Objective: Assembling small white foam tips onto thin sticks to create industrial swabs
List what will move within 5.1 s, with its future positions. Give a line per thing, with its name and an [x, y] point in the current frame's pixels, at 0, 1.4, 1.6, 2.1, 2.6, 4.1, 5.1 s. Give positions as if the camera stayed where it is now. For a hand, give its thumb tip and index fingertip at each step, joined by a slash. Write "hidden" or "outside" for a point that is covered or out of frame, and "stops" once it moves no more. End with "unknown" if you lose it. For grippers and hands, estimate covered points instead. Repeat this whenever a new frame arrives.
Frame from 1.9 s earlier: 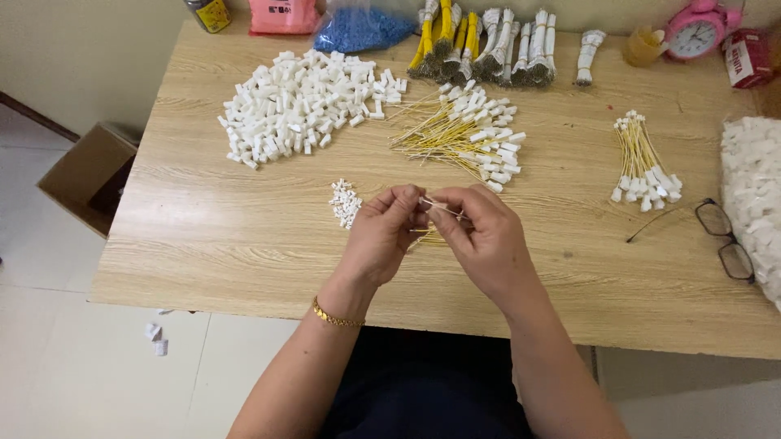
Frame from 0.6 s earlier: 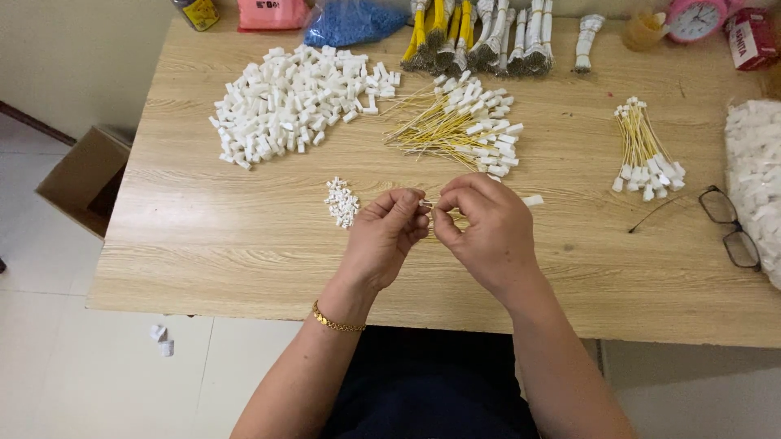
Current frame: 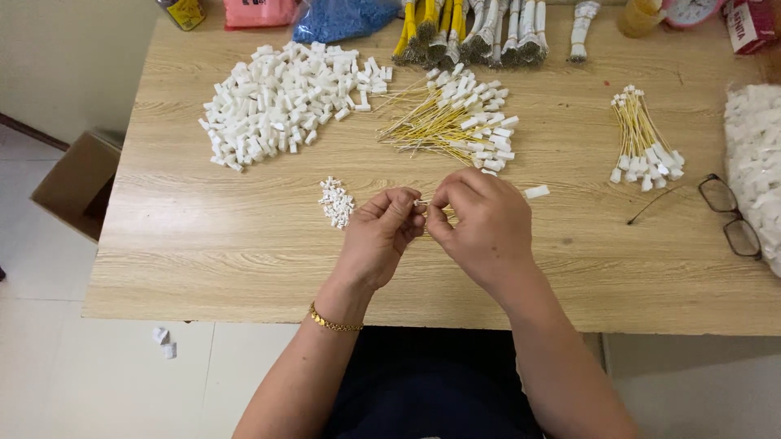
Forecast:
yellow stick with white tip: hidden hidden [487, 113] [488, 97] [419, 187] [457, 217] [459, 225]
left hand: [406, 193]/[416, 195] [400, 210]/[400, 207] [397, 206]/[400, 201] [395, 196]/[393, 176] [420, 192]/[429, 180] [352, 217]/[350, 202] [369, 217]/[368, 206]
right hand: [439, 204]/[441, 211] [500, 127]/[504, 118] [507, 112]/[511, 104] [522, 94]/[520, 77] [445, 193]/[445, 175] [428, 211]/[430, 210] [420, 221]/[420, 218]

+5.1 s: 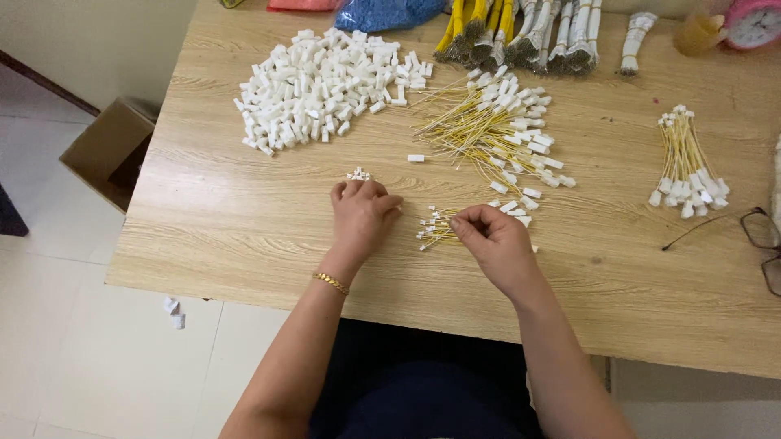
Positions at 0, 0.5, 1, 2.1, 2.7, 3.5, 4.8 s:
tiny white tip: hidden [430, 197] [446, 212] [448, 214] [441, 212] [440, 211] [449, 216]
left hand: [396, 213]/[397, 202] [431, 206]/[432, 186] [435, 211]/[446, 201] [439, 214]/[446, 202] [431, 208]/[440, 203] [429, 206]/[438, 201] [442, 214]/[447, 207]
right hand: [453, 224]/[453, 220] [460, 224]/[464, 223] [469, 226]/[472, 229] [462, 220]/[466, 226] [459, 217]/[452, 214] [459, 220]/[466, 226] [465, 218]/[468, 228]

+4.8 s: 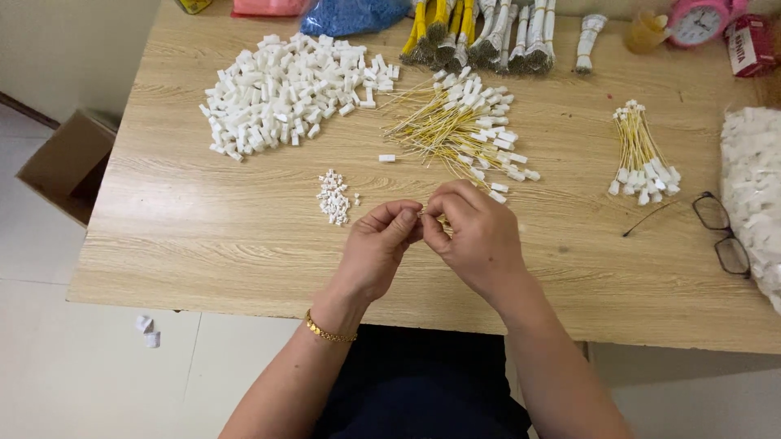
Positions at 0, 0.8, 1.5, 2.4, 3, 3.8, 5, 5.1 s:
yellow stick with white tip: hidden [411, 143] [453, 150] [433, 201] [422, 196] [453, 213] [451, 234] [451, 234]
left hand: [412, 210]/[417, 203] [388, 155]/[382, 146] [408, 153]/[408, 121] [427, 205]/[440, 199] [386, 204]/[390, 206] [357, 199]/[348, 186] [399, 220]/[407, 210] [401, 220]/[409, 209]
right hand: [432, 211]/[435, 221] [426, 210]/[428, 200] [459, 149]/[463, 130] [440, 201]/[445, 179] [470, 179]/[483, 161] [421, 211]/[422, 210] [419, 232]/[422, 233] [419, 230]/[424, 231]

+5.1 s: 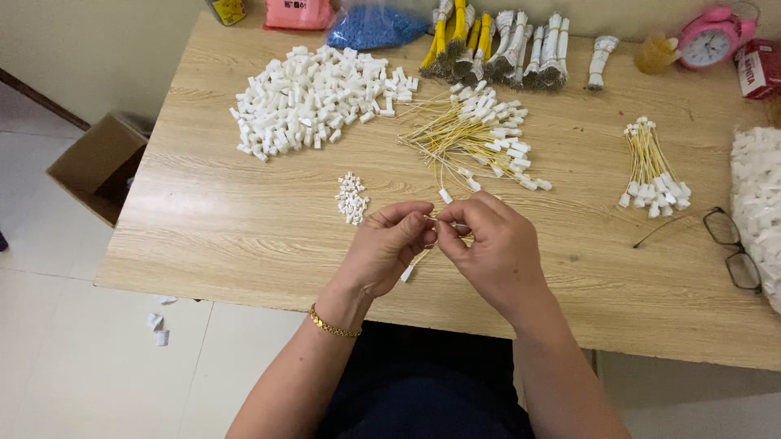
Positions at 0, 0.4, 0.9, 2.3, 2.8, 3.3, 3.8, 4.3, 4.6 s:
yellow stick with white tip: [469, 228] [477, 221] [484, 219] [479, 215] [480, 215] [478, 216] [470, 212] hidden hidden
yellow stick with white tip: [425, 252] [425, 252] [425, 252] [425, 252] [425, 252] [425, 252] [428, 247] [381, 214] [398, 161]
tiny white tip: [425, 217] [429, 211] [430, 212] [427, 204] [431, 206] [438, 204] hidden hidden hidden
left hand: [420, 215]/[427, 206] [423, 212]/[433, 201] [424, 210]/[430, 200] [420, 206]/[428, 195] [425, 207]/[432, 197] [432, 204]/[438, 193] [411, 277]/[393, 266] [383, 215]/[380, 214] [414, 195]/[416, 192]
right hand: [440, 221]/[444, 222] [451, 213]/[454, 218] [452, 208]/[455, 216] [449, 206]/[451, 209] [450, 203]/[456, 208] [448, 200]/[451, 204] [472, 208]/[475, 205] [437, 207]/[440, 199] [424, 195]/[416, 183]

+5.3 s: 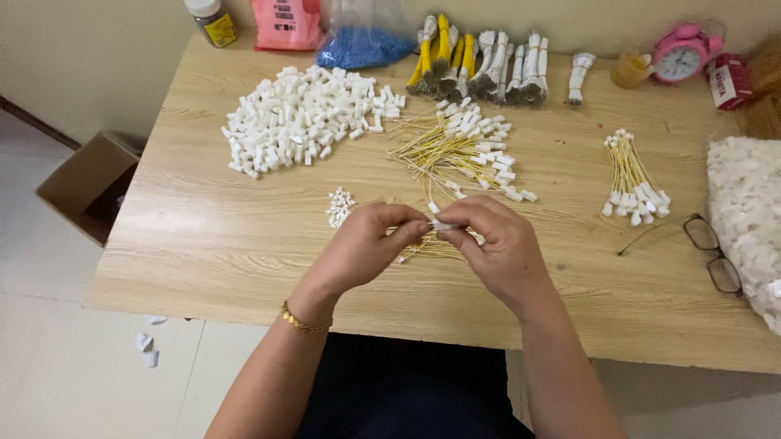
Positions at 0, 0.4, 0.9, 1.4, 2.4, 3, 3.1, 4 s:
yellow stick with white tip: [426, 224] [431, 216] [442, 243] [457, 224] [474, 237] [475, 237] [474, 235] [469, 233]
left hand: [428, 227]/[432, 227] [393, 226]/[396, 228] [411, 253]/[410, 257] [330, 199]/[329, 191] [419, 225]/[428, 214] [419, 227]/[426, 219] [421, 229]/[427, 223] [411, 218]/[420, 213]
right hand: [439, 229]/[436, 218] [471, 220]/[472, 194] [423, 239]/[422, 242] [425, 224]/[428, 221] [440, 233]/[440, 235] [438, 230]/[437, 236] [435, 230]/[437, 234] [433, 227]/[437, 228]

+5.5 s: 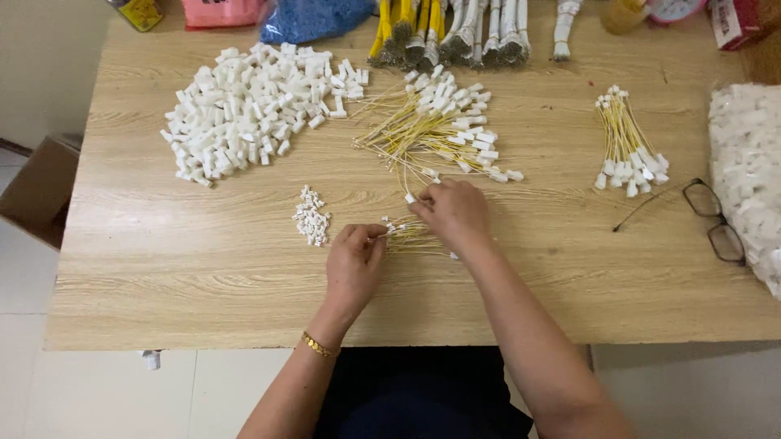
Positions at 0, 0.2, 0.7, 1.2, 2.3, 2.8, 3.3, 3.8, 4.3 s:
yellow stick with white tip: [405, 174] [404, 171] [416, 154] [391, 224] [394, 240] [406, 225] [422, 251] [426, 249] [446, 223]
left hand: [381, 238]/[384, 234] [380, 241]/[383, 236] [349, 239]/[332, 208] [397, 237]/[401, 218] [386, 250]/[395, 246] [350, 246]/[353, 245] [384, 258]/[388, 254] [389, 254]/[389, 253] [331, 217]/[326, 216]
right hand: [414, 207]/[422, 201] [406, 203]/[418, 198] [446, 154]/[443, 140] [408, 233]/[403, 214] [418, 246]/[413, 230] [463, 223]/[456, 210] [389, 256]/[387, 256] [393, 250]/[391, 251] [413, 218]/[412, 219]

